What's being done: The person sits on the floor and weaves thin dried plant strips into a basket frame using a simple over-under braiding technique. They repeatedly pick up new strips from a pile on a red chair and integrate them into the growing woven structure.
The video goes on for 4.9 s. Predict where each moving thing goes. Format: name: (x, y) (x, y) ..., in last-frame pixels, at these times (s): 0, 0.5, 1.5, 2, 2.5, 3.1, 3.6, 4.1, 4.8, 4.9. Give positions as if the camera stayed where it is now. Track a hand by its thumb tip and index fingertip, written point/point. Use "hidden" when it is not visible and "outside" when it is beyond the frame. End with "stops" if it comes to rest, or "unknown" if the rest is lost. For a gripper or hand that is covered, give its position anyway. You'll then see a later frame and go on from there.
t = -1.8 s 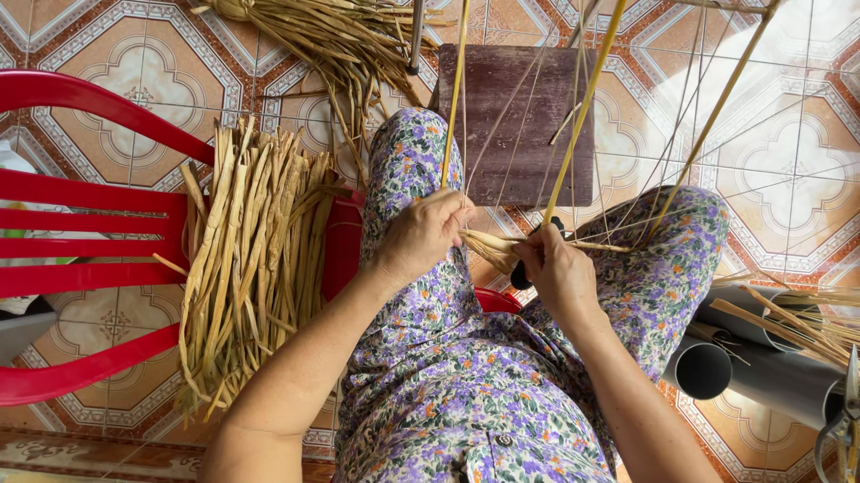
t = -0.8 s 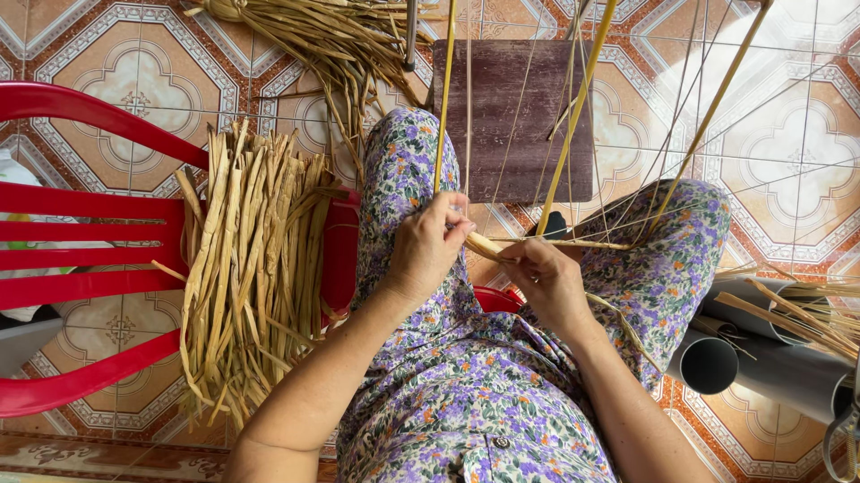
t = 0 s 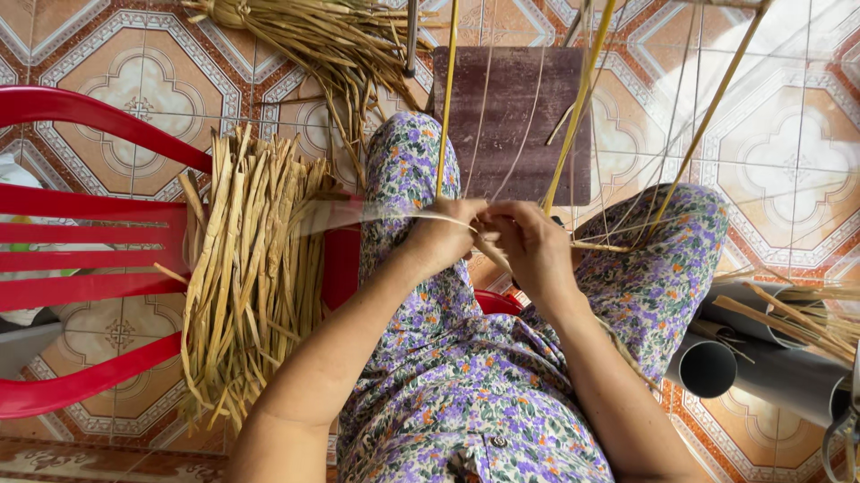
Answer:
narrow dried plant strip: (580, 306) (511, 262) (516, 285) (516, 285) (516, 285) (581, 308) (515, 260) (514, 261) (508, 260) (644, 274)
long wide dried plant strip: hidden hidden (290, 238) (250, 235) (626, 299) (710, 294) (634, 307) (636, 299) (622, 308) (640, 322)
left hand: (486, 230)/(490, 226) (495, 229)/(502, 227) (303, 242)/(300, 231) (258, 191)/(276, 188) (470, 255)/(476, 235) (490, 230)/(488, 222) (484, 240)/(481, 232) (486, 243)/(485, 238) (494, 221)/(488, 215) (498, 227)/(499, 223)
right hand: (498, 225)/(497, 212) (507, 244)/(518, 239) (530, 251)/(527, 239) (551, 249)/(547, 238) (746, 309)/(737, 297) (678, 311)/(682, 293) (510, 235)/(510, 227) (496, 231)/(499, 218) (511, 277)/(521, 267) (539, 252)/(541, 246)

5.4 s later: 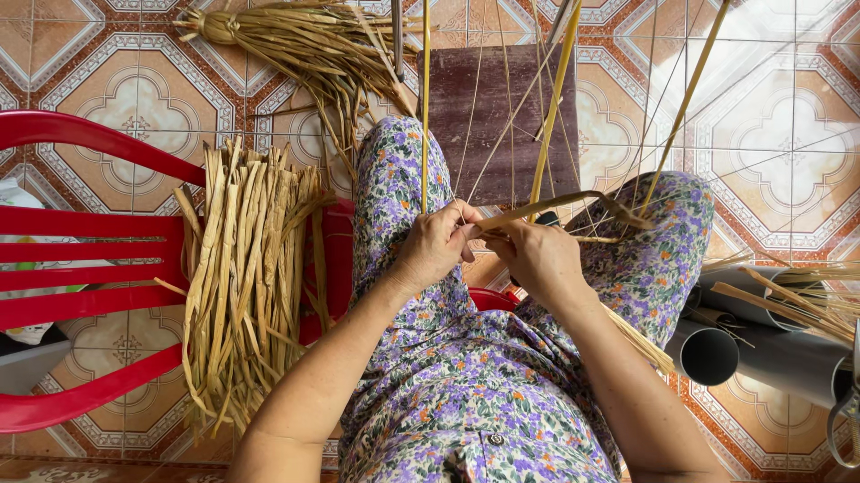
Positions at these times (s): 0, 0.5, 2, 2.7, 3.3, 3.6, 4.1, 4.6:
narrow dried plant strip: (571, 199) (588, 196) (579, 227) (588, 240) (588, 223) (615, 220) (601, 231) (545, 252)
long wide dried plant strip: (611, 317) (537, 292) (577, 326) (552, 313) (525, 261) (634, 265) (626, 176) (680, 174)
left hand: (476, 225)/(476, 226) (475, 222)/(475, 217) (488, 212)/(493, 224) (487, 212)/(475, 198) (495, 211)/(490, 202) (508, 233)/(509, 222) (500, 228)/(496, 222) (497, 221)/(497, 219)
right hand: (488, 241)/(497, 231) (535, 230)/(529, 230) (629, 172)/(614, 165) (566, 243)/(560, 242) (504, 251)/(503, 231) (518, 228)/(522, 222) (520, 234)/(517, 235) (619, 198)/(609, 200)

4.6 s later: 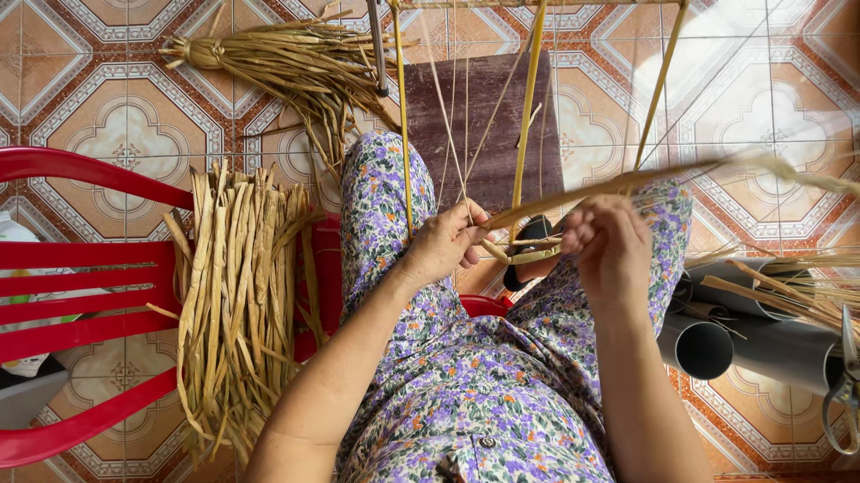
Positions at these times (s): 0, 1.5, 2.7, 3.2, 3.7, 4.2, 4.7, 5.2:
narrow dried plant strip: (531, 256) (564, 245) (584, 238) (525, 282) (571, 292) (538, 252) (573, 178) (523, 152)
long wide dried plant strip: (658, 174) (654, 210) (616, 276) (605, 280) (548, 244) (635, 306) (586, 287) (622, 302)
left hand: (484, 228)/(484, 226) (497, 228)/(488, 232) (494, 230)/(487, 208) (495, 225)/(489, 219) (496, 229)/(493, 224) (504, 248)/(505, 236) (503, 232)/(495, 227) (496, 230)/(496, 210)
right hand: (599, 201)/(590, 203) (780, 44)/(763, 21) (508, 274)/(516, 256) (516, 293)/(524, 287) (564, 284)/(560, 287) (531, 266)/(537, 260) (555, 210)/(559, 178) (511, 214)/(514, 174)

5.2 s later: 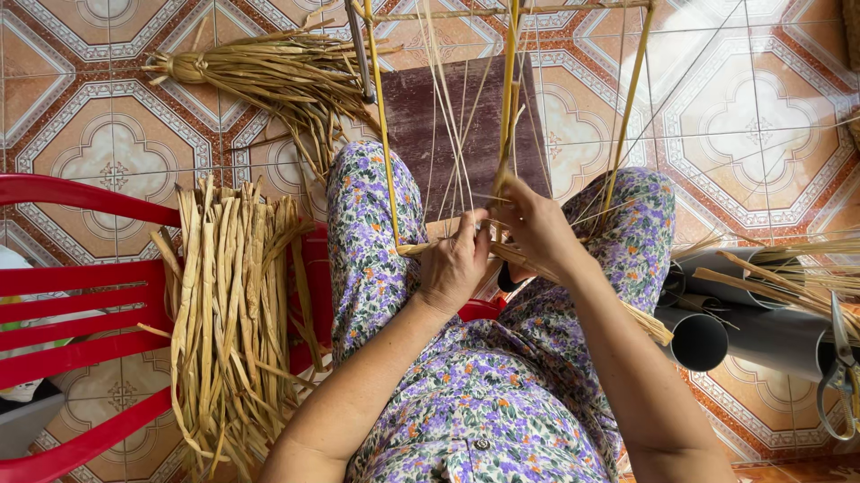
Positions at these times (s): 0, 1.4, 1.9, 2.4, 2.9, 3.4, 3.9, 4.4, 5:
narrow dried plant strip: (507, 154) (583, 252) (555, 298) (534, 304) (546, 301) (561, 302) (538, 271) (555, 212) (585, 243)
long wide dried plant strip: (611, 298) (597, 273) (651, 152) (637, 223) (651, 200) (601, 263) (609, 277) (593, 277) (572, 275)
left hand: (484, 232)/(483, 213) (491, 247)/(515, 229) (505, 229)/(505, 216) (501, 243)/(502, 234) (511, 231)/(509, 229) (523, 235)/(528, 229) (517, 226)/(521, 226) (531, 231)/(527, 230) (537, 230)/(540, 227)
right hand: (498, 216)/(500, 176) (624, 287)/(620, 268) (611, 313)/(601, 293) (522, 221)/(525, 211) (555, 246)/(549, 247) (551, 226)/(560, 214) (547, 273)/(562, 267) (594, 216)/(570, 209) (564, 250)/(565, 236)

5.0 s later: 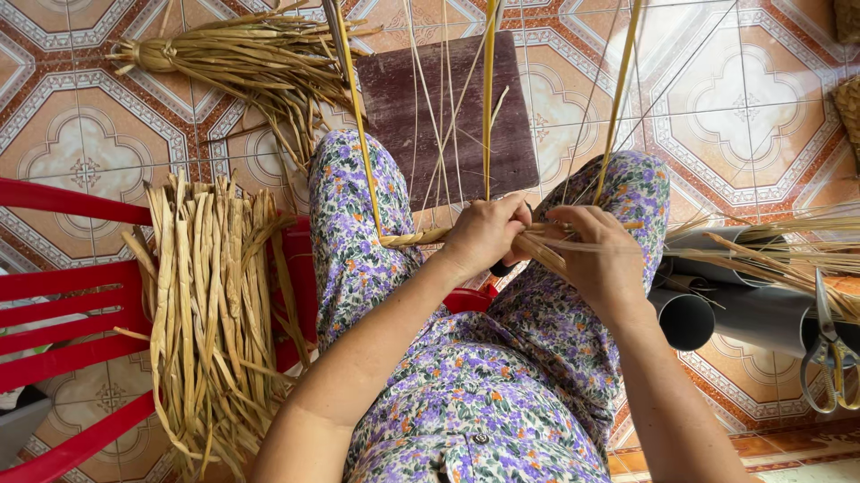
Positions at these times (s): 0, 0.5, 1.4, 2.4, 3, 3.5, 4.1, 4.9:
narrow dried plant strip: (571, 229) (545, 231) (547, 250) (545, 241) (554, 251) (566, 262) (544, 239) (574, 261)
long wide dried plant strip: (559, 263) (549, 262) (559, 234) (628, 212) (692, 208) (653, 122) (586, 173) (583, 140)
left hand: (523, 218)/(526, 215) (531, 229)/(530, 217) (540, 234)/(537, 230) (526, 216)/(530, 212) (524, 214)/(525, 219) (533, 214)/(530, 218) (525, 213)/(526, 204) (544, 216)/(549, 220)
right hand: (550, 238)/(551, 223) (545, 233)/(560, 228) (561, 225)/(568, 229) (561, 229)/(557, 229) (624, 215)/(601, 206) (694, 149)/(701, 125) (544, 218)/(549, 214) (561, 221)/(568, 214)

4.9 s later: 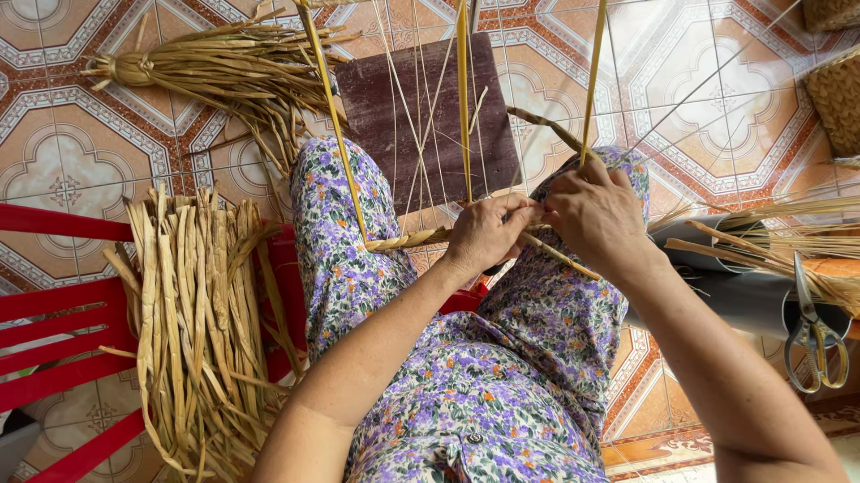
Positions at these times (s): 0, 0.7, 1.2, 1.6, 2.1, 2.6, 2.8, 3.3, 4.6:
narrow dried plant strip: (562, 256) (561, 257) (544, 252) (562, 215) (542, 215) (548, 221) (550, 226) (581, 232) (581, 232)
long wide dried plant strip: (564, 137) (584, 245) (564, 235) (581, 251) (545, 233) (550, 246) (563, 254) (587, 276) (587, 276)
flat tan dried plant strip: hidden hidden hidden hidden hidden hidden hidden (223, 308) (644, 292)
left hand: (530, 213)/(535, 217) (524, 218)/(503, 205) (532, 208)/(523, 203) (545, 227)/(546, 223) (532, 204)/(534, 208) (543, 209)/(542, 206) (500, 234)/(499, 204) (247, 306)/(231, 298) (506, 262)/(507, 251)
right hand: (546, 217)/(553, 210) (618, 252)/(601, 233) (557, 261)/(567, 257) (581, 206)/(582, 195) (537, 219)/(543, 215) (551, 219)/(569, 215) (559, 231)/(571, 226) (608, 241)/(602, 235) unknown

